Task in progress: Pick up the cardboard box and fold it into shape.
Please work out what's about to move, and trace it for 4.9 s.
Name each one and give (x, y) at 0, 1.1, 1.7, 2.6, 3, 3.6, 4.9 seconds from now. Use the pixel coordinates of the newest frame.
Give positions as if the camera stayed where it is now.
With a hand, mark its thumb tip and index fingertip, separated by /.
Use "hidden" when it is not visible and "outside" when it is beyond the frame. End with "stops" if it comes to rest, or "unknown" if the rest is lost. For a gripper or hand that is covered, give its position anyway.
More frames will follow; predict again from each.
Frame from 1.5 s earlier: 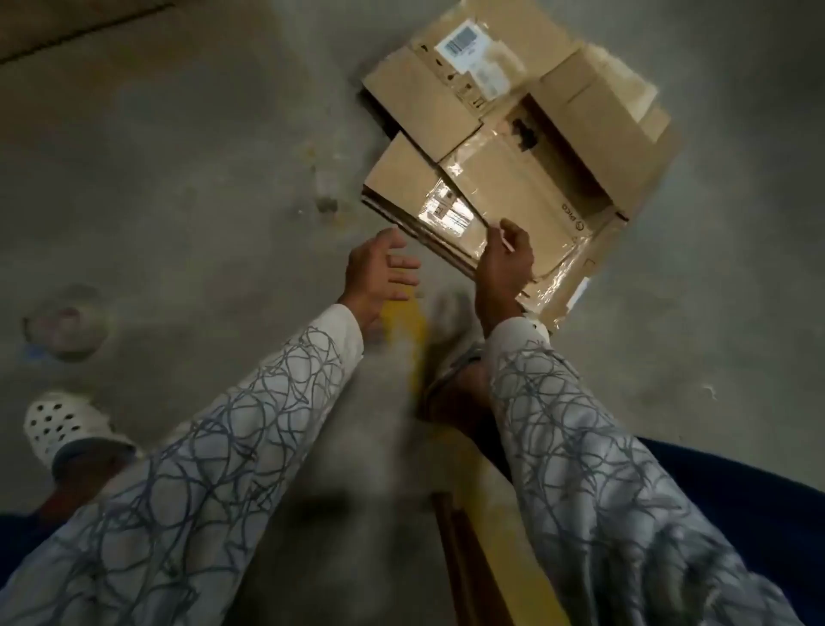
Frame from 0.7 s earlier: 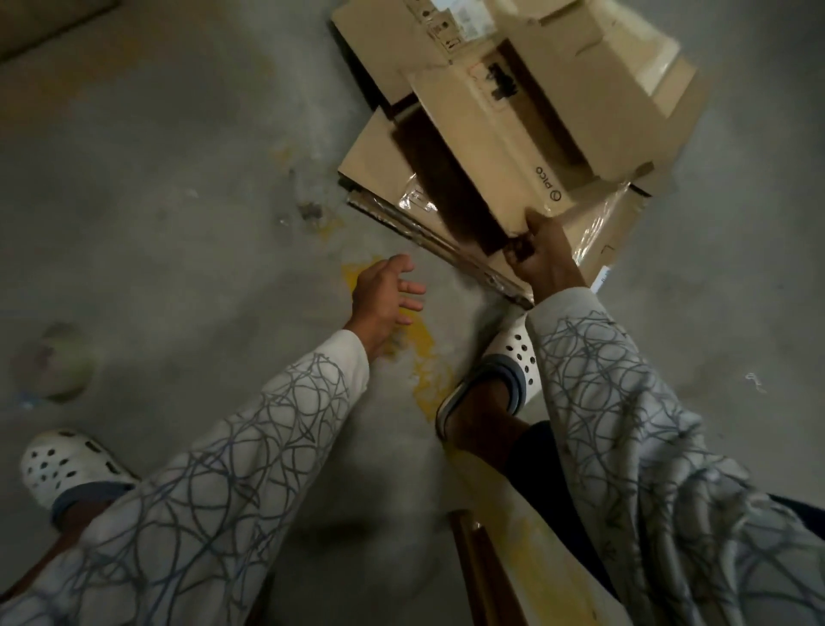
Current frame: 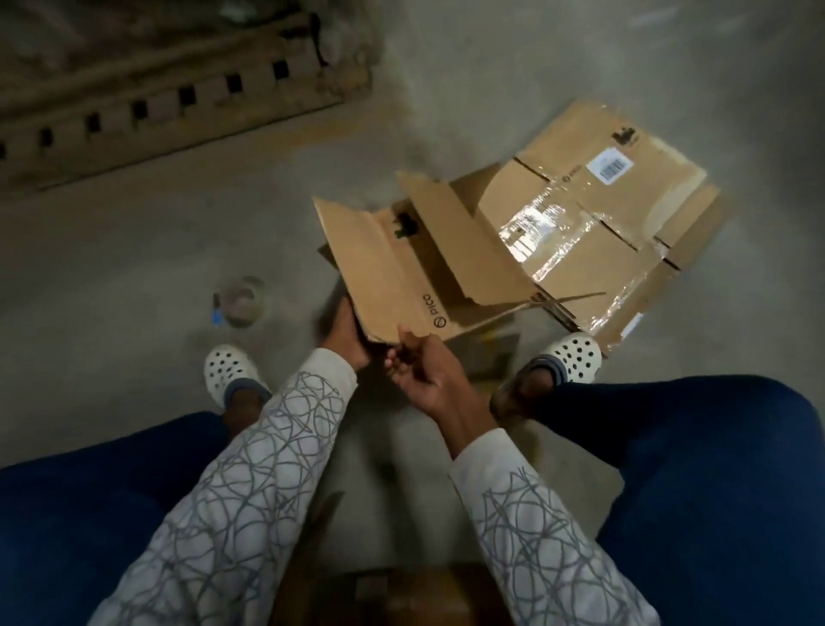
brown cardboard box: (432, 258) (233, 416) (325, 448) (338, 378) (326, 376) (328, 368) (314, 380)
left hand: (355, 285)/(369, 303) (279, 485)/(252, 421) (326, 496)/(330, 430) (267, 402)/(274, 399) (222, 378)/(233, 373) (248, 377)/(251, 377) (221, 392)/(221, 381)
right hand: (395, 335)/(395, 333) (280, 478)/(314, 404) (286, 454)/(336, 386) (396, 407)/(431, 380) (408, 421)/(441, 408) (397, 411)/(459, 377) (420, 393)/(425, 373)

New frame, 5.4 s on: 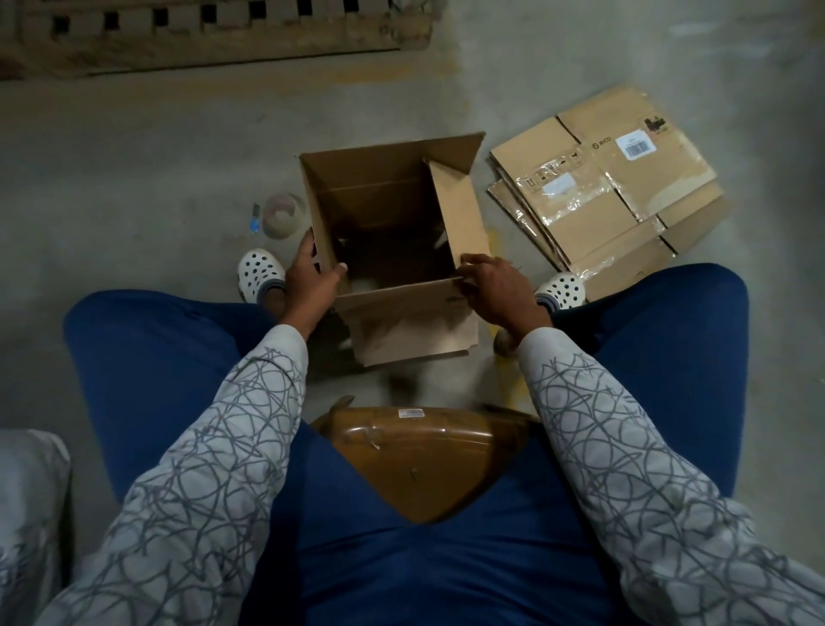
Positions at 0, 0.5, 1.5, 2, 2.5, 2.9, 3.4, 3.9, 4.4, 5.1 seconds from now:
brown cardboard box: (396, 243) (412, 240) (429, 235) (408, 242) (395, 273) (389, 275) (393, 272) (392, 275) (395, 275) (404, 264)
left hand: (342, 262)/(319, 229) (349, 273)/(326, 219) (383, 327)/(390, 252) (420, 301)/(395, 266) (376, 285)/(354, 266) (353, 297)/(316, 288) (372, 320)/(359, 281) (385, 306)/(375, 265) (366, 274)/(346, 246) (376, 290)/(354, 243)
right hand: (462, 287)/(454, 273) (472, 287)/(461, 276) (468, 294)/(460, 279) (445, 294)/(430, 286) (438, 288)/(449, 276) (434, 288)/(453, 284) (428, 301)/(455, 262) (422, 309)/(438, 271) (421, 289)/(463, 270) (430, 277)/(456, 243)

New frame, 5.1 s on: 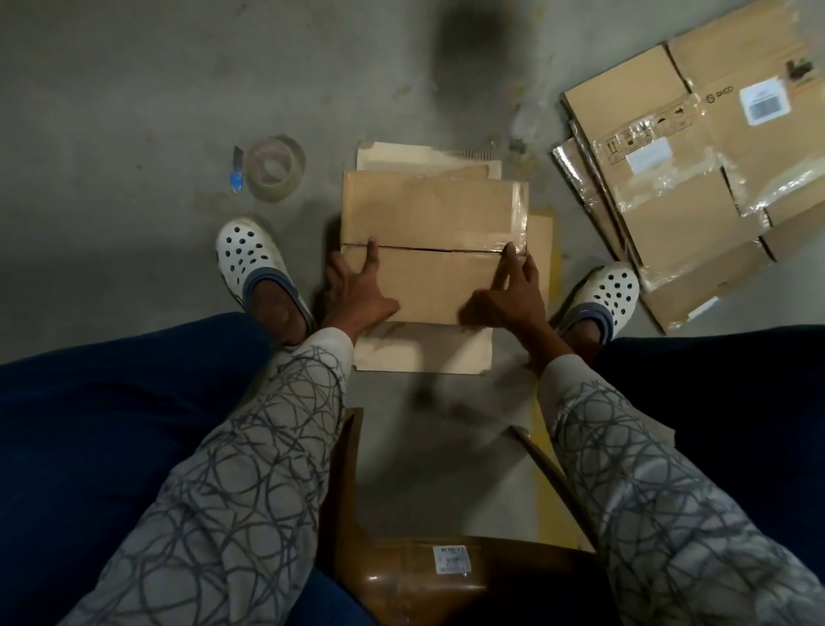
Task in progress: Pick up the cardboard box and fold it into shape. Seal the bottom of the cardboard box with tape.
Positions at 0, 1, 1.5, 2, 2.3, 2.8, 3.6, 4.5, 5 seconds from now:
roll of clear packing tape: (275, 168) (275, 168) (273, 164) (280, 162) (369, 190) (523, 414) (520, 398) (506, 435) (505, 444)
left hand: (400, 306)/(373, 238) (339, 232)/(307, 215) (299, 187)/(283, 163) (295, 166)/(288, 176) (363, 236)/(367, 219) (541, 545)/(494, 434) (523, 397)/(509, 380) (493, 418)/(484, 434) (470, 427)/(468, 414)
right hand: (473, 296)/(511, 247) (396, 281)/(397, 230) (343, 218)/(347, 178) (390, 245)/(394, 204) (475, 240)/(451, 236) (581, 499)/(570, 465) (590, 466)/(573, 405) (497, 458)/(490, 422) (468, 511)/(481, 436)

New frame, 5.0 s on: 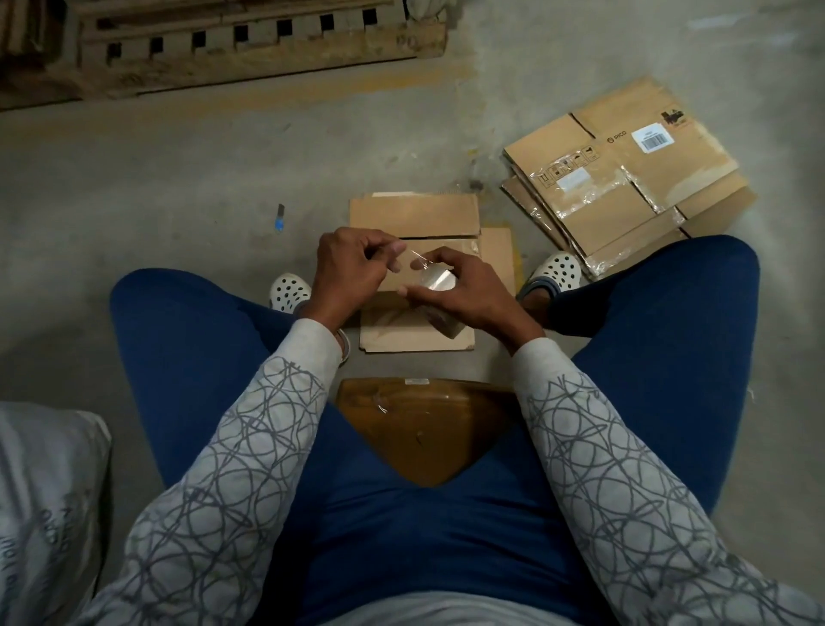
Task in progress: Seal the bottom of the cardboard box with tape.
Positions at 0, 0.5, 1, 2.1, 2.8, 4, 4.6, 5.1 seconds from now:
roll of clear packing tape: (442, 298) (443, 309) (456, 280) (519, 268) (506, 211) (480, 221) (484, 211) (489, 220)
left hand: (400, 242)/(402, 244) (363, 232)/(368, 236) (354, 224)/(360, 228) (299, 231)/(304, 235) (350, 229)/(343, 233) (347, 246)/(347, 245) (417, 240)/(416, 219) (474, 279)/(465, 240)
right hand: (402, 285)/(414, 265) (408, 306)/(421, 292) (424, 293)/(430, 273) (482, 254)/(494, 261) (473, 210)/(496, 215) (456, 229)/(481, 223) (472, 198)/(488, 207) (473, 221)/(484, 220)

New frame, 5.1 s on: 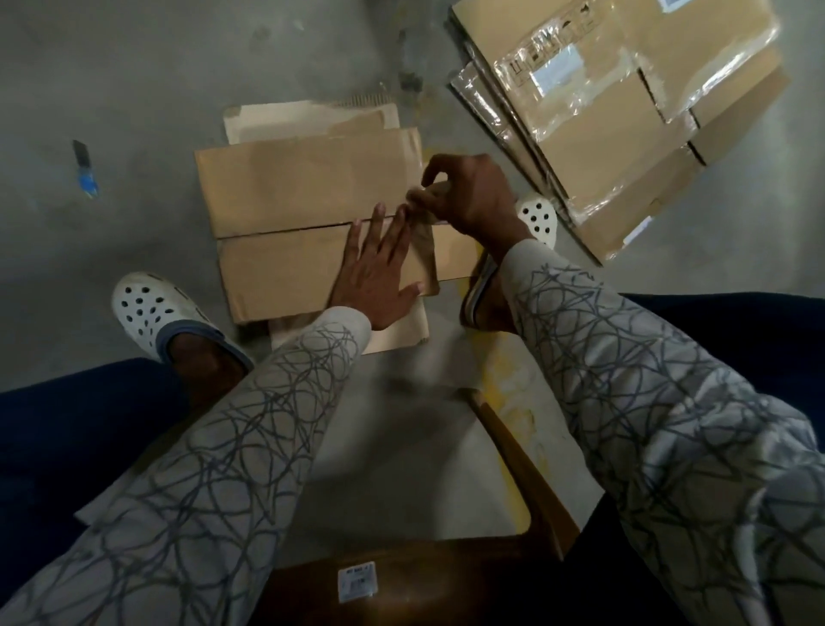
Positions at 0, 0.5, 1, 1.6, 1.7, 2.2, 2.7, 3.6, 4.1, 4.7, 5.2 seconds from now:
roll of clear packing tape: (441, 204) (470, 206) (458, 209) (464, 210) (460, 211) (458, 212) (445, 216) (458, 218) stops
small blade with blue handle: (85, 169) (85, 169) (85, 169) (85, 169) (85, 169) (85, 169) (85, 169) (85, 169) (82, 167) (67, 133) (411, 195)
left hand: (421, 284)/(403, 218) (437, 296)/(439, 207) (411, 280)/(385, 213) (301, 263)/(239, 224) (344, 257)/(284, 215) (448, 279)/(444, 219) (436, 284)/(427, 232) (161, 238)/(136, 215) (95, 181)/(87, 186) (76, 157)/(97, 165) (405, 246)/(406, 241)
right hand: (413, 194)/(430, 185) (445, 197)/(452, 191) (429, 198)/(436, 192) (435, 199)/(443, 195) (434, 201)/(443, 197) (442, 195)/(444, 191) (440, 199)/(431, 196) (189, 217)/(185, 189) (134, 194)/(126, 174) (120, 181)/(121, 154) (414, 234)/(417, 231)

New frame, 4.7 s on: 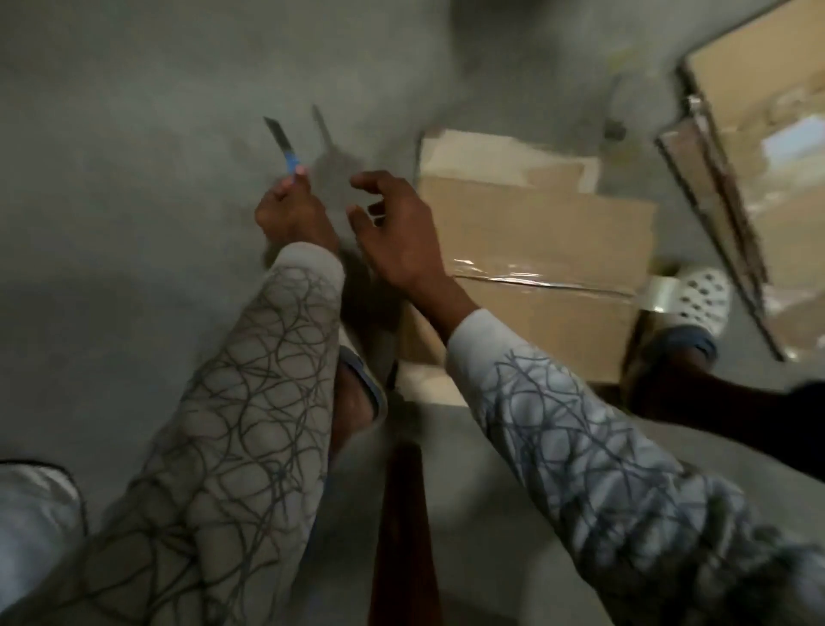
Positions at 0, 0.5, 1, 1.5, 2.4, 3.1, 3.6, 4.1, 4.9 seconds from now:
roll of clear packing tape: (660, 294) (660, 294) (660, 294) (658, 292) (681, 296) (681, 297) (685, 296) (692, 297) (741, 257)
small blade with blue handle: (284, 146) (695, 291) (719, 300) (669, 325) (667, 322) (669, 313) (673, 328) (660, 296) (733, 333)
left hand: (295, 174)/(304, 182) (666, 342)/(664, 335) (667, 311)/(665, 308) (665, 279)/(652, 273) (686, 278)/(675, 272) (684, 276)/(676, 274) (693, 275)/(685, 274) (695, 278)/(686, 276) (729, 247)/(737, 243)
right hand: (355, 213)/(359, 185) (716, 345)/(690, 330) (697, 330)/(705, 335) (678, 352)/(675, 345) (675, 329)/(670, 332) (652, 352)/(665, 355) (678, 347)/(664, 351) (669, 314)/(653, 322) (711, 357)/(702, 356)

